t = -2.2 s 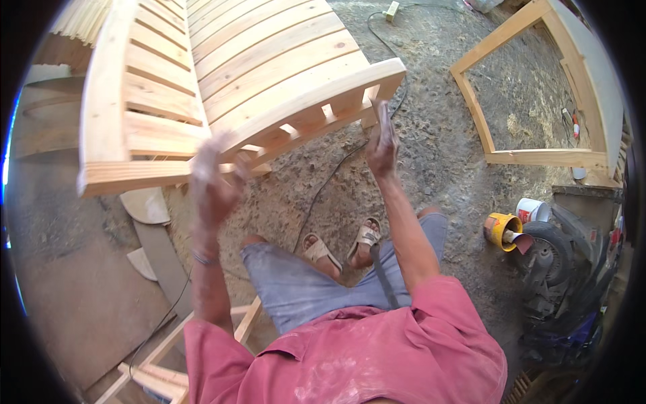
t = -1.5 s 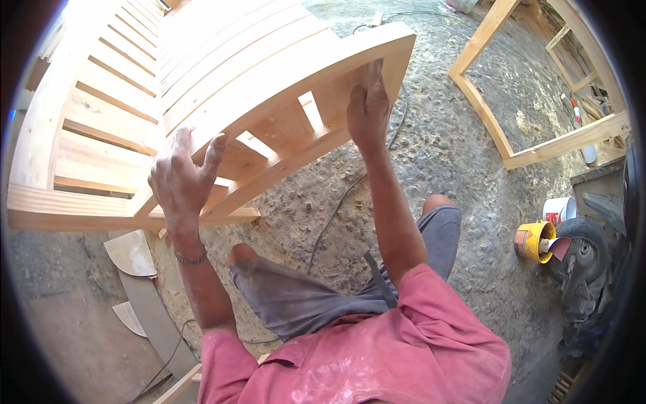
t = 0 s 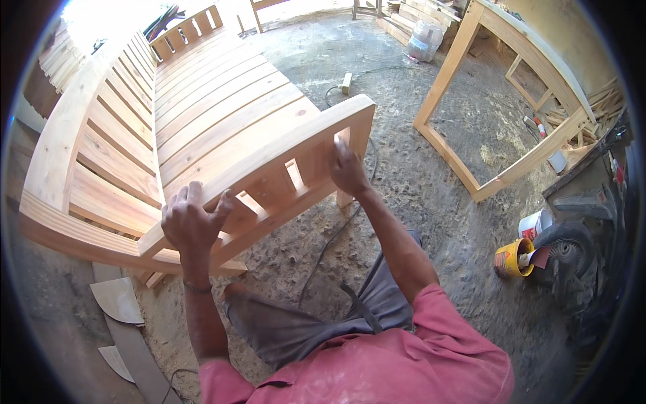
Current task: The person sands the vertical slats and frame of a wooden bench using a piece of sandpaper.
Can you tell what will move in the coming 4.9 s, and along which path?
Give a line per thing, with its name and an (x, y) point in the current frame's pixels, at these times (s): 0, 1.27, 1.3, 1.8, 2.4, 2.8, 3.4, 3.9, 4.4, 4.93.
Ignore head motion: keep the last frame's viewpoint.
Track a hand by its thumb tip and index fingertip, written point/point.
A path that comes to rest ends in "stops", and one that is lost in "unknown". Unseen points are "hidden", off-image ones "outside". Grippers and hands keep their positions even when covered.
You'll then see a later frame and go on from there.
folded brown sandpaper: (340, 147) (344, 147) (340, 143) (345, 141) (344, 151) (347, 137) (341, 153) (352, 212) (338, 234) (335, 231)
left hand: (227, 191)/(198, 195) (226, 193)/(199, 197) (225, 195)/(197, 199) (228, 193)/(198, 197) (233, 193)/(201, 196) (228, 191)/(199, 191) (225, 190)/(193, 189) (211, 189)/(191, 175) (321, 190)/(328, 161) (316, 176)/(323, 152)
right hand: (336, 153)/(335, 135) (334, 153)/(332, 135) (333, 153)/(330, 136) (336, 147)/(331, 130) (341, 158)/(338, 142) (343, 149)/(336, 135) (335, 151)/(331, 139) (359, 230)/(351, 214) (346, 239)/(342, 244) (342, 234)/(339, 242)

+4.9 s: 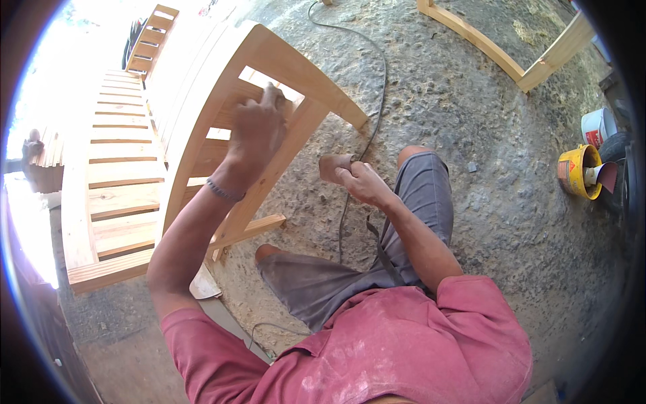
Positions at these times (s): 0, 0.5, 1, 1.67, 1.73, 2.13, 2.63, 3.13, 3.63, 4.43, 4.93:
folded brown sandpaper: (335, 168) (334, 167) (332, 170) (334, 159) (327, 157) (240, 140) (252, 129) (259, 129) (261, 125) stops
left hand: (278, 121)/(273, 92) (282, 121)/(275, 95) (289, 121)/(289, 99) (260, 197)/(259, 183) (223, 205)/(214, 191) (160, 206)/(164, 199) (170, 201)/(170, 197) (176, 199)/(170, 197) stops
right hand: (340, 171)/(347, 177) (341, 173)/(345, 179) (339, 176)/(344, 183) (336, 172)/(339, 173) (330, 175)/(329, 165) (258, 156)/(231, 131) (257, 144)/(240, 120) (253, 137)/(248, 119) (252, 133)/(249, 120) (255, 132)/(249, 115) (256, 135)/(248, 115)

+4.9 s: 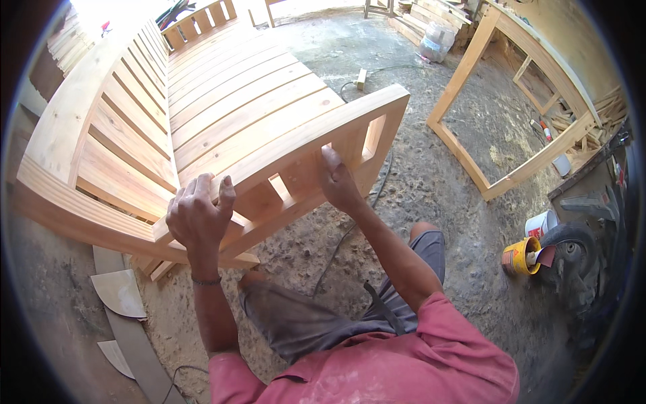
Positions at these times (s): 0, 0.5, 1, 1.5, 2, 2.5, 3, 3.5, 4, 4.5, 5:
folded brown sandpaper: (331, 158) (328, 155) (322, 154) (326, 150) (326, 150) (328, 154) (336, 151) (329, 150) (326, 153) (317, 156) (308, 158)
left hand: (224, 179)/(207, 181) (223, 179)/(207, 181) (223, 176)/(205, 179) (220, 174)/(203, 178) (220, 175)/(206, 178) (225, 177)/(207, 178) (228, 176)/(212, 179) (220, 173)/(207, 178) (217, 175)/(205, 178) (209, 175)/(197, 166) (199, 177)/(191, 170)
right hand: (320, 167)/(318, 147) (322, 162)/(318, 144) (320, 164)/(315, 146) (324, 161)/(318, 144) (324, 162)/(318, 148) (324, 162)/(318, 152) (329, 164)/(324, 147) (323, 160)/(320, 145) (320, 164)/(316, 148) (313, 163)/(307, 148) (301, 170)/(303, 146)

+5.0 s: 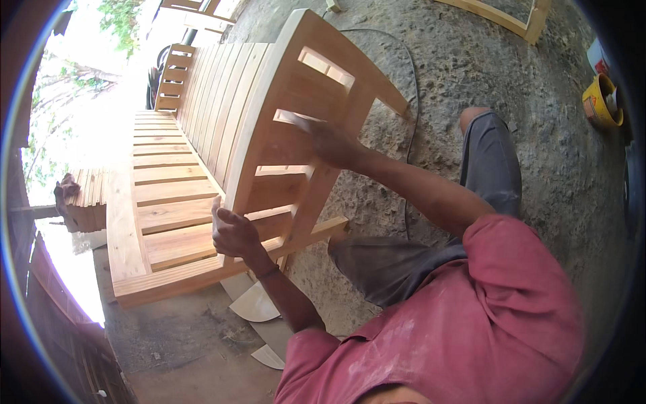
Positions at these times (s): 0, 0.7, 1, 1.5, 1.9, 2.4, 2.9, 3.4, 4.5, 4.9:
folded brown sandpaper: (300, 122) (408, 187) (406, 176) (414, 170) (388, 174) (290, 170) (289, 162) (287, 157) (281, 165) (282, 169)
left hand: (217, 207)/(220, 199) (323, 165)/(314, 144) (336, 147)/(329, 128) (337, 143)/(328, 131) (327, 200)/(316, 182) (215, 215)/(222, 211) (219, 203)/(231, 205) (222, 203)/(235, 208) (216, 211)/(223, 207) (212, 214)/(219, 209)
right hand: (300, 137)/(289, 116) (421, 182)/(406, 180) (417, 166)/(405, 168) (426, 158)/(418, 160) (398, 184)/(385, 166) (302, 184)/(278, 164) (296, 177)/(276, 158) (295, 171)/(279, 151) (288, 179)/(264, 159) (285, 182)/(270, 164)

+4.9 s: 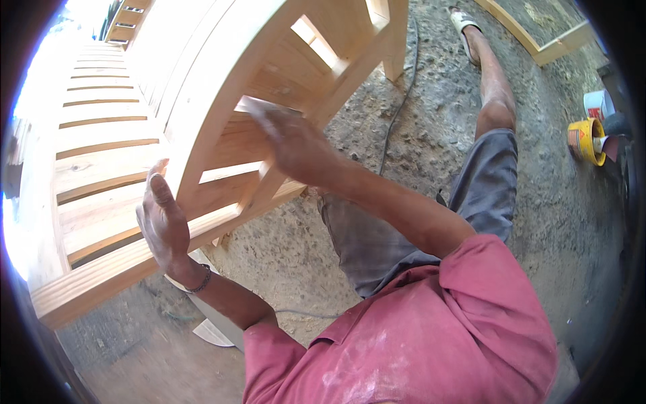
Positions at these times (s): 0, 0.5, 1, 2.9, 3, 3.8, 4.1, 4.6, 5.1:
folded brown sandpaper: (264, 112) (274, 120) (261, 119) (267, 112) (258, 113) (267, 108) (273, 115) (267, 113) (290, 112)
left hand: (152, 173)/(160, 164) (153, 172)/(162, 167) (151, 173)/(161, 168) (152, 167)/(162, 168) (152, 167)/(162, 168) (154, 168)/(165, 172) (152, 168)/(163, 171) (154, 167)/(165, 171) (165, 153)/(166, 156)
right hand: (265, 131)/(247, 102) (268, 142)/(251, 101) (269, 140)/(239, 100) (279, 147)/(273, 105) (279, 148)/(272, 105) (268, 138)/(248, 95) (276, 134)/(245, 90) (270, 129)/(239, 94) (304, 140)/(277, 104)

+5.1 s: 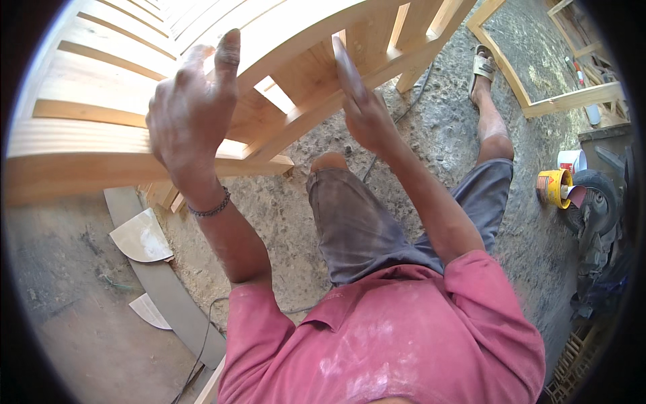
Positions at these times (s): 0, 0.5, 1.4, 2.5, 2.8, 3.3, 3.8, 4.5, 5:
folded brown sandpaper: (347, 68) (440, 172) (391, 128) (276, 94) (271, 96) (253, 100) (258, 101) (275, 103) (280, 108)
left hand: (234, 37)/(200, 61) (209, 58)/(188, 51) (295, 100)/(299, 58) (228, 28)/(215, 49) (240, 24)/(229, 55) (214, 26)/(205, 24) (211, 22)/(202, 15) (219, 16)/(200, 5) (231, 24)/(194, 13)
right hand: (349, 97)/(337, 57) (439, 200)/(431, 180) (396, 136)/(399, 145) (277, 135)/(275, 91) (268, 121)/(255, 80) (265, 130)/(256, 90) (266, 130)/(258, 78) (277, 131)/(264, 88) (280, 130)/(269, 83)

